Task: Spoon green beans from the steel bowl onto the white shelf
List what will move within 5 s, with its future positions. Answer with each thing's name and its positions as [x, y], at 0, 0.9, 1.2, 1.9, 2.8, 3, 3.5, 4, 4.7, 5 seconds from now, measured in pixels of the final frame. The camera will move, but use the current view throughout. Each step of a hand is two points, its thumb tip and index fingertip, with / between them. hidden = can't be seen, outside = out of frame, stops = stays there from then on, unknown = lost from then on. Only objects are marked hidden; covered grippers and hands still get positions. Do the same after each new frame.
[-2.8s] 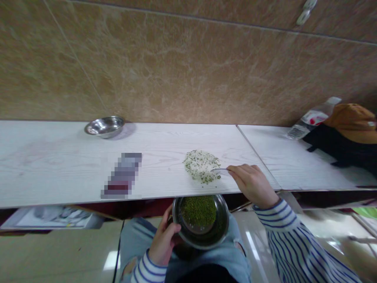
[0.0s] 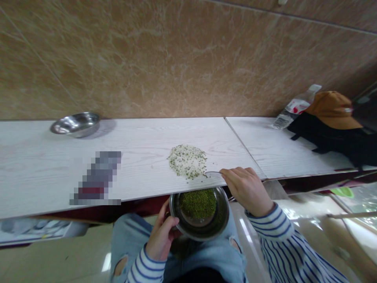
steel bowl of green beans: [199, 212] [200, 212] [200, 212] [200, 212] [195, 212] [195, 212] [189, 213] [190, 214] stops
metal spoon: [214, 172] [213, 175] [213, 178] [206, 183] [200, 180] [200, 180] [190, 188] [191, 171] [194, 160] [194, 167]
left hand: [178, 217]/[173, 199] [178, 217]/[173, 199] [178, 217]/[173, 199] [179, 217]/[173, 199] [174, 218]/[169, 199] [174, 218]/[168, 199] [167, 219]/[163, 200] [168, 218]/[164, 200] stops
right hand: [225, 177]/[221, 173] [224, 180]/[219, 176] [224, 184]/[219, 180] [218, 189]/[212, 185] [211, 185]/[205, 181] [211, 185]/[206, 181] [202, 191]/[196, 187] [201, 173]/[197, 171] [204, 163]/[200, 159] [205, 171]/[201, 167]

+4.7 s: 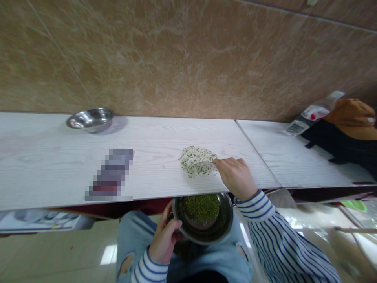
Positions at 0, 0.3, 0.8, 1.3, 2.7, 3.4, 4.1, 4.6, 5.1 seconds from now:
metal spoon: [207, 163] [208, 170] [209, 176] [219, 177] [225, 180] [222, 183] [218, 182] [219, 184] [215, 182]
right hand: [218, 167]/[214, 162] [219, 175]/[214, 170] [221, 181]/[215, 176] [232, 184]/[226, 179] [239, 186]/[232, 181] [235, 190]/[229, 185] [231, 189]/[224, 184] [231, 191]/[225, 186] [228, 188]/[222, 183]

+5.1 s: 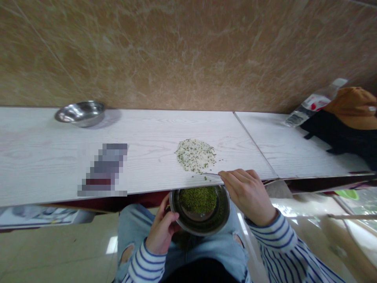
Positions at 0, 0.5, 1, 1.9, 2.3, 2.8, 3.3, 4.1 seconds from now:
steel bowl of green beans: [200, 208] [199, 207] [198, 208] [197, 209] [199, 209] [195, 210] [187, 214] [195, 214]
metal spoon: [212, 175] [209, 174] [208, 173] [201, 177] [198, 187] [195, 184] [202, 190] [217, 189]
left hand: [178, 212]/[173, 193] [177, 212]/[173, 193] [176, 213]/[171, 194] [174, 213]/[170, 194] [177, 213]/[172, 193] [173, 217]/[168, 196] [169, 228]/[162, 204] [174, 228]/[168, 204]
right hand: [225, 180]/[219, 175] [221, 181]/[215, 176] [220, 179]/[214, 174] [214, 180]/[207, 177] [212, 192]/[205, 187] [209, 188]/[202, 185] [217, 197]/[210, 191] [230, 198]/[223, 191]

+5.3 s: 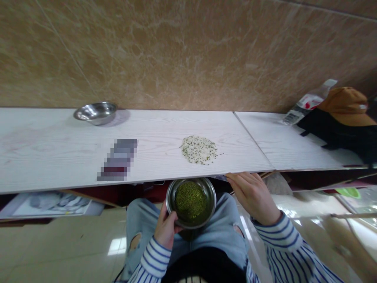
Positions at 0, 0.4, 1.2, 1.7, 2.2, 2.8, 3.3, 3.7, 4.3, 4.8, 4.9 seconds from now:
metal spoon: [220, 176] [220, 175] [222, 175] [224, 172] [224, 171] [224, 172] [223, 172] [223, 171] [227, 170] [225, 158] [222, 153]
left hand: [178, 215]/[170, 197] [181, 214]/[174, 198] [179, 211]/[171, 195] [178, 209]/[170, 193] [176, 208]/[169, 195] [175, 212]/[168, 196] [178, 214]/[169, 194] [178, 213]/[169, 193] [173, 214]/[166, 194] [175, 207]/[169, 191] [175, 206]/[169, 190]
right hand: [231, 183]/[225, 177] [232, 182]/[226, 177] [233, 180]/[228, 175] [236, 178]/[231, 172] [236, 178]/[231, 172] [234, 179]/[229, 173] [234, 179]/[229, 173] [236, 178]/[231, 173] [239, 178]/[234, 172] [235, 166]/[232, 161] [232, 160]/[229, 155]

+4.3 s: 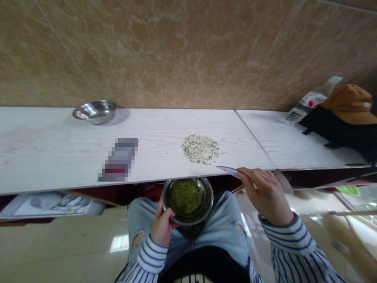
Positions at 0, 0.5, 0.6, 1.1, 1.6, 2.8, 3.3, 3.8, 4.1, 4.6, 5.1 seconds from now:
steel bowl of green beans: [188, 200] [191, 197] [192, 199] [191, 199] [188, 198] [192, 197] [194, 197] stops
metal spoon: [230, 170] [228, 157] [224, 152] [197, 129] [187, 134] [193, 149] [194, 152] [195, 155] [196, 156] [196, 164] [195, 152]
left hand: [175, 214]/[168, 193] [178, 206]/[171, 190] [178, 206]/[170, 189] [175, 202]/[166, 188] [171, 203]/[163, 188] [177, 204]/[167, 188] [179, 203]/[168, 188] [179, 203]/[169, 188] [181, 203]/[171, 188] stops
right hand: [242, 178]/[237, 171] [238, 165]/[235, 160] [235, 159]/[232, 154] [206, 128]/[203, 129] [195, 132]/[193, 133] [204, 148]/[199, 148] [205, 153]/[200, 153] [207, 156]/[201, 155] [208, 157]/[202, 155] [207, 165]/[200, 162] [206, 155]/[201, 152]

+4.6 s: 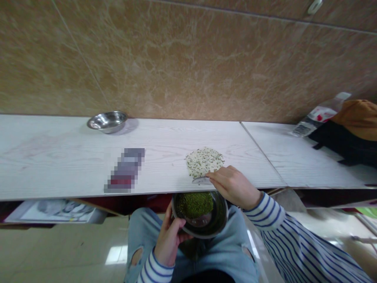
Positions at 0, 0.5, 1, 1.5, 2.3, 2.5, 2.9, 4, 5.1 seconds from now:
metal spoon: [201, 178] [201, 165] [203, 160] [204, 169] [214, 174] [214, 174] [214, 176] [212, 179] [212, 176]
right hand: [213, 180]/[206, 176] [212, 169]/[206, 164] [215, 164]/[209, 159] [216, 175]/[210, 169] [229, 182]/[222, 175] [228, 182]/[221, 175] [228, 184]/[221, 177] [226, 186]/[218, 180] [224, 183]/[218, 176]

